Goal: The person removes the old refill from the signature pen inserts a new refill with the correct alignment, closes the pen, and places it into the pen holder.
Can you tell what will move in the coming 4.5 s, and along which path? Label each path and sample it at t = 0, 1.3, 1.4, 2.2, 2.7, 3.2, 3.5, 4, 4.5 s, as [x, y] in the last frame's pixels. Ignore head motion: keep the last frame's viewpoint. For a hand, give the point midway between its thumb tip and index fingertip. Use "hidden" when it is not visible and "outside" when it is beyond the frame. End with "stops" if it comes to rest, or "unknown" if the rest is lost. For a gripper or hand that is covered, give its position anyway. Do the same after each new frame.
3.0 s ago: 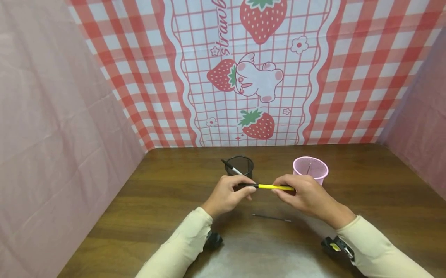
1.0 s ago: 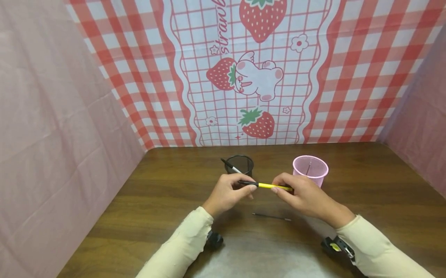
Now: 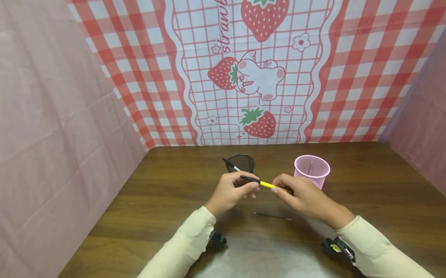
yellow and black pen: [266, 185] [265, 186] [265, 186] [261, 183] [260, 182] [256, 179] [254, 178] [251, 174] [249, 173]
left hand: [262, 182] [266, 182] [265, 182] [261, 179] [259, 177] [256, 174] [254, 172] [249, 168] [246, 166]

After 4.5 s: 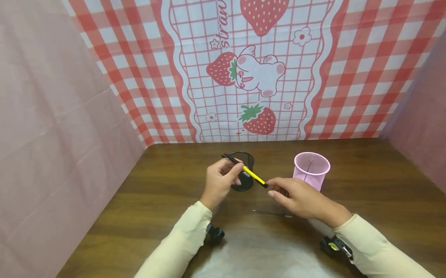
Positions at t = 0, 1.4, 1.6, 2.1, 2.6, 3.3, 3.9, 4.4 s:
yellow and black pen: [248, 171] [232, 152] [232, 152] [232, 154] [233, 155] [235, 162] [235, 167] [241, 163]
left hand: [246, 164] [232, 146] [231, 146] [228, 142] [229, 142] [234, 152] [237, 153] [237, 154]
right hand: [271, 190] [272, 192] [271, 193] [271, 194] [271, 197] [271, 199] [270, 203] [271, 204]

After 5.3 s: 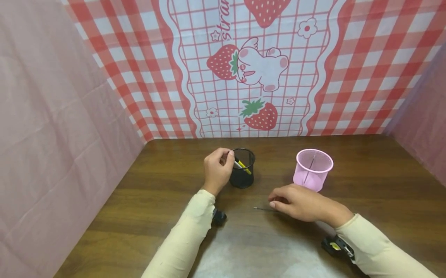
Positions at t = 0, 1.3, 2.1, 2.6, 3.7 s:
right hand: [272, 202] [274, 204] [276, 203] [275, 203] [273, 183]

